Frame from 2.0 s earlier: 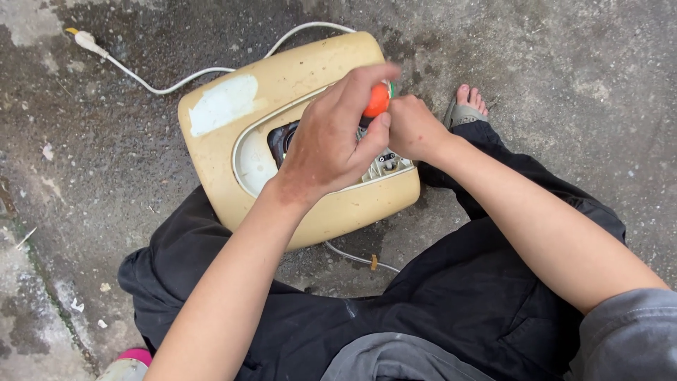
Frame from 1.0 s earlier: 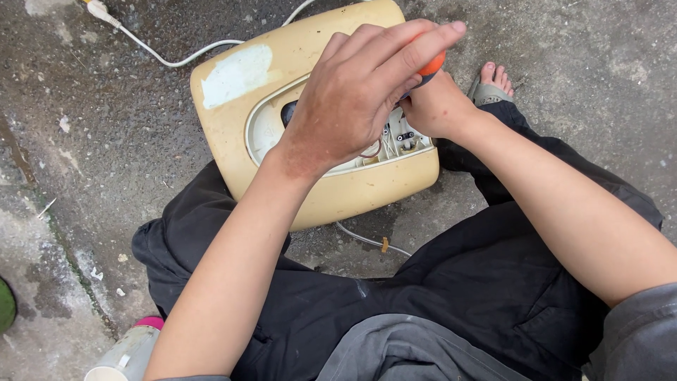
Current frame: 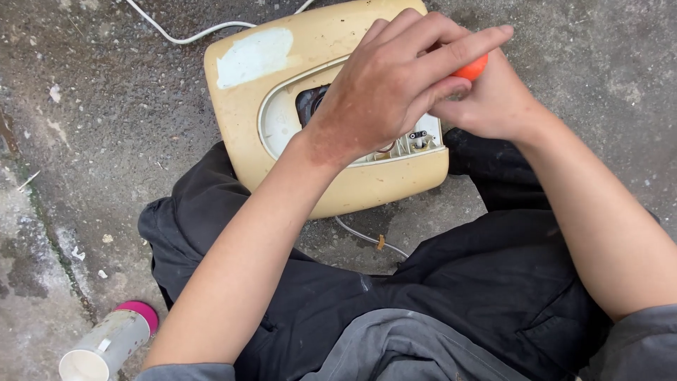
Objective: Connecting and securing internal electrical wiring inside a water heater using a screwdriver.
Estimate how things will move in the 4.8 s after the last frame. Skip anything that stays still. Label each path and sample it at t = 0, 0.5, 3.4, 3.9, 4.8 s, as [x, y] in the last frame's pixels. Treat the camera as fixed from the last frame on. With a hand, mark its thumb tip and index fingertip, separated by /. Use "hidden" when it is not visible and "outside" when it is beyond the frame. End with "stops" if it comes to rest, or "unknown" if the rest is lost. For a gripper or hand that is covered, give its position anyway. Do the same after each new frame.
orange and blue screwdriver: [468, 70] [455, 96] hidden [293, 270] [492, 369]
left hand: [472, 82]/[506, 41] [453, 113]/[470, 60] unknown
right hand: [435, 100]/[424, 65] [415, 96]/[439, 89] [489, 257]/[493, 259] [514, 264]/[509, 266] [580, 352]/[577, 344]

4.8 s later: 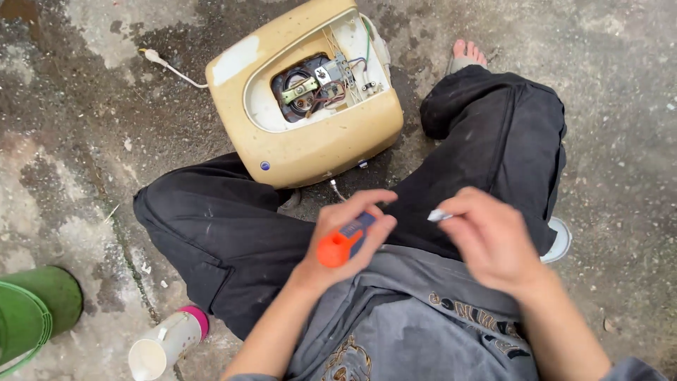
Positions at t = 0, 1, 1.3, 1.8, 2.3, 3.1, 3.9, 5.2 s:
orange and blue screwdriver: [349, 236] [326, 233] [316, 214] [223, 97] [237, 41] [249, 59] [243, 58] [239, 59]
small metal screw: [436, 215] [378, 220] [363, 205] [253, 107] hidden hidden hidden hidden
left hand: [379, 219]/[384, 201] [363, 226]/[367, 223] [350, 214]/[353, 212] [252, 116]/[253, 119] [242, 78]/[246, 77] [235, 82]/[239, 79] [240, 82]/[237, 83] [236, 81]/[233, 85]
right hand: [463, 215]/[454, 207] [388, 225]/[389, 225] [376, 210]/[372, 209] [262, 110]/[269, 116] [251, 77]/[257, 83] [270, 71]/[277, 68] [254, 67]/[260, 62] [257, 72]/[260, 69]

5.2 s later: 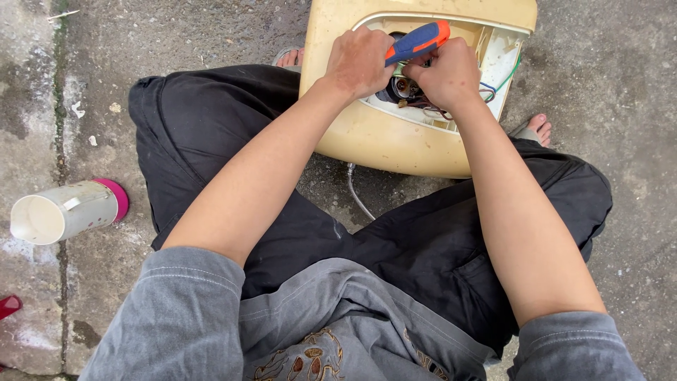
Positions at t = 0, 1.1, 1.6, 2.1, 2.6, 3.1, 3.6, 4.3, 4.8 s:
orange and blue screwdriver: [405, 49] outside outside [411, 26] [412, 54] [413, 51] [408, 55] [409, 41] [392, 37]
beige water heater: [415, 83] [416, 90] [411, 87] [393, 82] stops
left hand: [384, 63]/[380, 66] [397, 25]/[393, 10] [389, 23]/[384, 15] [390, 62]/[382, 68] [400, 74]/[391, 83] [399, 76]/[387, 88] [395, 81]/[381, 90] [403, 77]/[393, 84] [401, 70]/[392, 81]
right hand: [411, 73]/[416, 73] [394, 95]/[393, 93] [429, 83]/[431, 78] [420, 86]/[420, 81] [425, 82]/[427, 80] [424, 83]/[421, 81] [423, 82]/[425, 82] [418, 83]/[416, 76] [414, 81]/[414, 78]

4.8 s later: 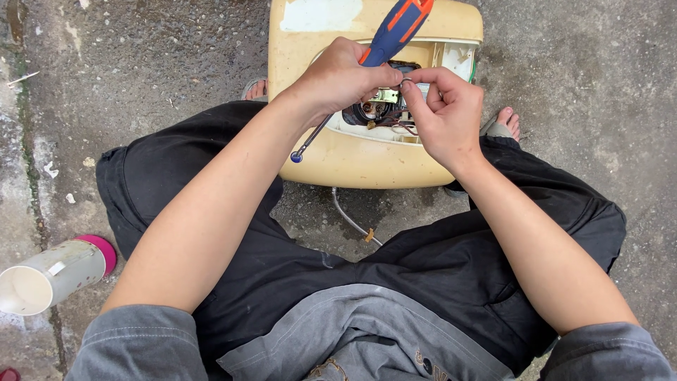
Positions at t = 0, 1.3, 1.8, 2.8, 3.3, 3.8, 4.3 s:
orange and blue screwdriver: [383, 44] [365, 51] [371, 53] [373, 53] [370, 53] stops
small metal screw: [405, 80] [382, 81] [376, 78] [380, 81] hidden hidden hidden
left hand: [395, 77]/[386, 88] [368, 85]/[360, 88] [367, 83]/[357, 90] [371, 81]/[365, 88] [368, 78]/[361, 82] [361, 76]/[352, 85] [365, 76]/[359, 88]
right hand: [409, 86]/[408, 83] [401, 94]/[397, 91] [397, 88]/[385, 85] [389, 91]/[387, 89] [438, 83]/[426, 70] [468, 56]/[455, 47] [464, 72]/[459, 49]

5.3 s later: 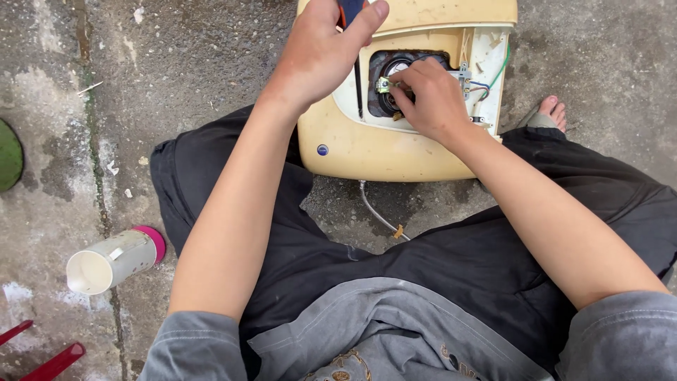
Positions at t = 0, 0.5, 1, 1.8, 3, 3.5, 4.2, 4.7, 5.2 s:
orange and blue screwdriver: [351, 15] [377, 27] [388, 34] [394, 37] [427, 68] [424, 64] [399, 57] [398, 51] [408, 48]
green ground wire: [505, 64] [505, 64] [505, 64] [505, 64] hidden hidden [510, 77] [544, 61] [508, 91]
left hand: [376, 15]/[365, 34] [390, 42]/[376, 37] [393, 62]/[388, 57] [386, 72]/[386, 68] [429, 97]/[450, 45] [426, 104]/[436, 54] [396, 88]/[403, 44] [394, 85]/[400, 39] [401, 85]/[394, 47]
right hand: [398, 89]/[395, 82] [391, 85]/[390, 83] [390, 85]/[395, 86] [394, 82]/[395, 75] [454, 66]/[428, 42] [428, 79]/[428, 47] [527, 53]/[537, 38] outside [436, 48]/[437, 50]

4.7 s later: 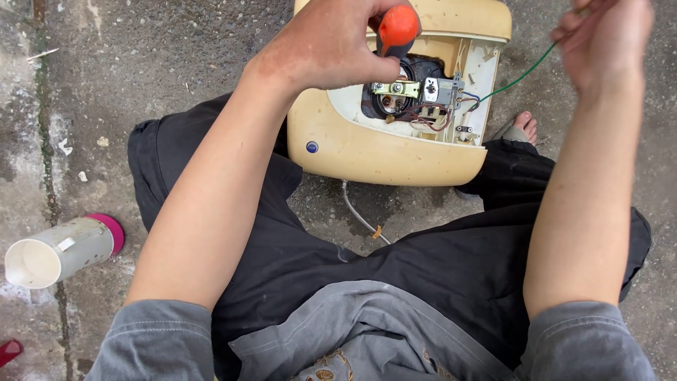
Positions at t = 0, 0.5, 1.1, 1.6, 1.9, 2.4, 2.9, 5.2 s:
green ground wire: [526, 72] [492, 94] [489, 54] [486, 53] [478, 61] [472, 57] [466, 54] [456, 64]
left hand: [388, 71]/[399, 25] [395, 71]/[392, 31] [391, 64]/[389, 29] [388, 64]/[380, 34] [381, 65]/[377, 35] unknown
right hand: outside [429, 45]/[430, 47] [400, 56]/[396, 43] [399, 54]/[405, 40] [400, 53]/[395, 41] unknown

